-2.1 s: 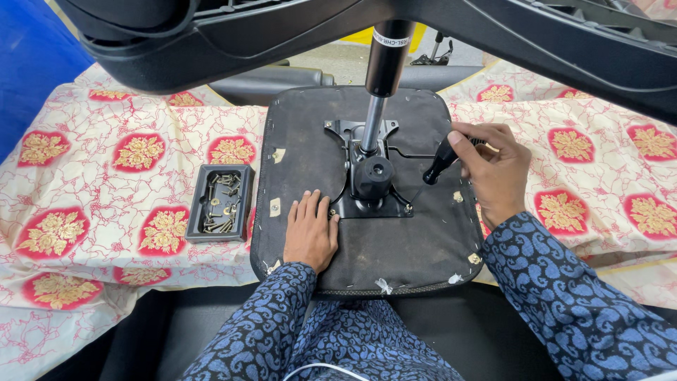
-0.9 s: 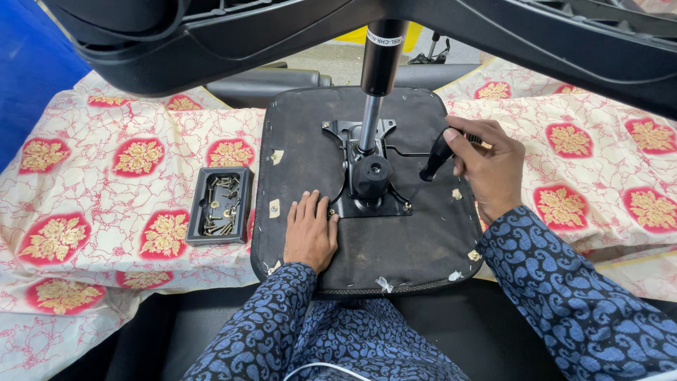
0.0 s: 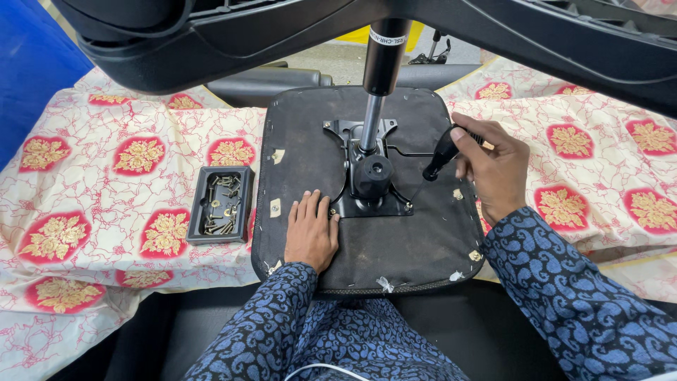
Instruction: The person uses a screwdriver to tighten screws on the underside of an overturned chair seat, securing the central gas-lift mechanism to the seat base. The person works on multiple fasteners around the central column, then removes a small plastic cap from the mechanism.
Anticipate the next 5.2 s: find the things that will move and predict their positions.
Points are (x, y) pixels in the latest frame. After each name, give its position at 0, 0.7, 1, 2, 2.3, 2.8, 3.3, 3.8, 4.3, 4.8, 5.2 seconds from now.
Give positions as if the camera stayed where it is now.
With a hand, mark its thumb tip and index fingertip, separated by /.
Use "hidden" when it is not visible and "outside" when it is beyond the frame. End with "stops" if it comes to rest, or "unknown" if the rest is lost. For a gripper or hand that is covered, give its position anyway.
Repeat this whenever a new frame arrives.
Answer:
left hand: (335, 217)/(324, 197) (335, 217)/(325, 197) (335, 217)/(325, 196) (334, 217)/(324, 196) (336, 217)/(325, 196) (335, 217)/(325, 196) (335, 218)/(325, 197) (335, 218)/(325, 197) (335, 217)/(324, 196) (351, 205)/(345, 194) (411, 212)/(407, 197)

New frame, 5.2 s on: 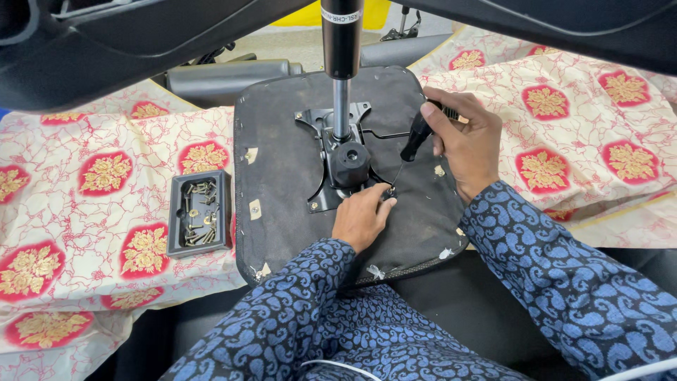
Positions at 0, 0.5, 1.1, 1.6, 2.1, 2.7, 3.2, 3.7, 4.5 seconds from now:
right hand: (424, 110)/(425, 94) (426, 112)/(424, 98) (429, 111)/(427, 98) (416, 113)/(419, 98) (423, 114)/(424, 97) (431, 111)/(425, 96) (426, 112)/(427, 99) (426, 112)/(430, 99) (439, 118)/(434, 98)

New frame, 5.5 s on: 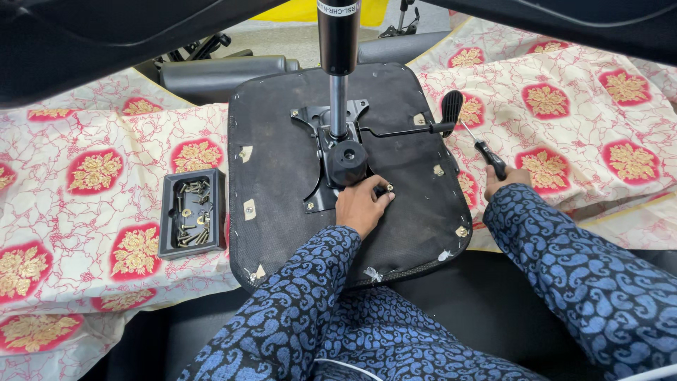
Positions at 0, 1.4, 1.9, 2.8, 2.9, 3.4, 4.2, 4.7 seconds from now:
brass screw: (389, 187) hidden (379, 170) hidden hidden hidden hidden hidden
left hand: (391, 195)/(385, 187) (325, 212)/(305, 211) (323, 187)/(311, 199) (221, 171)/(227, 185) (184, 187)/(188, 202) (225, 199)/(209, 195) (311, 201)/(305, 191) (312, 201)/(306, 191)
right hand: (488, 174)/(498, 179) (392, 196)/(383, 191) (388, 168)/(385, 167) (397, 178)/(389, 187) (401, 187)/(395, 193) (402, 189)/(397, 192) (475, 176)/(497, 162) (476, 187)/(493, 183)

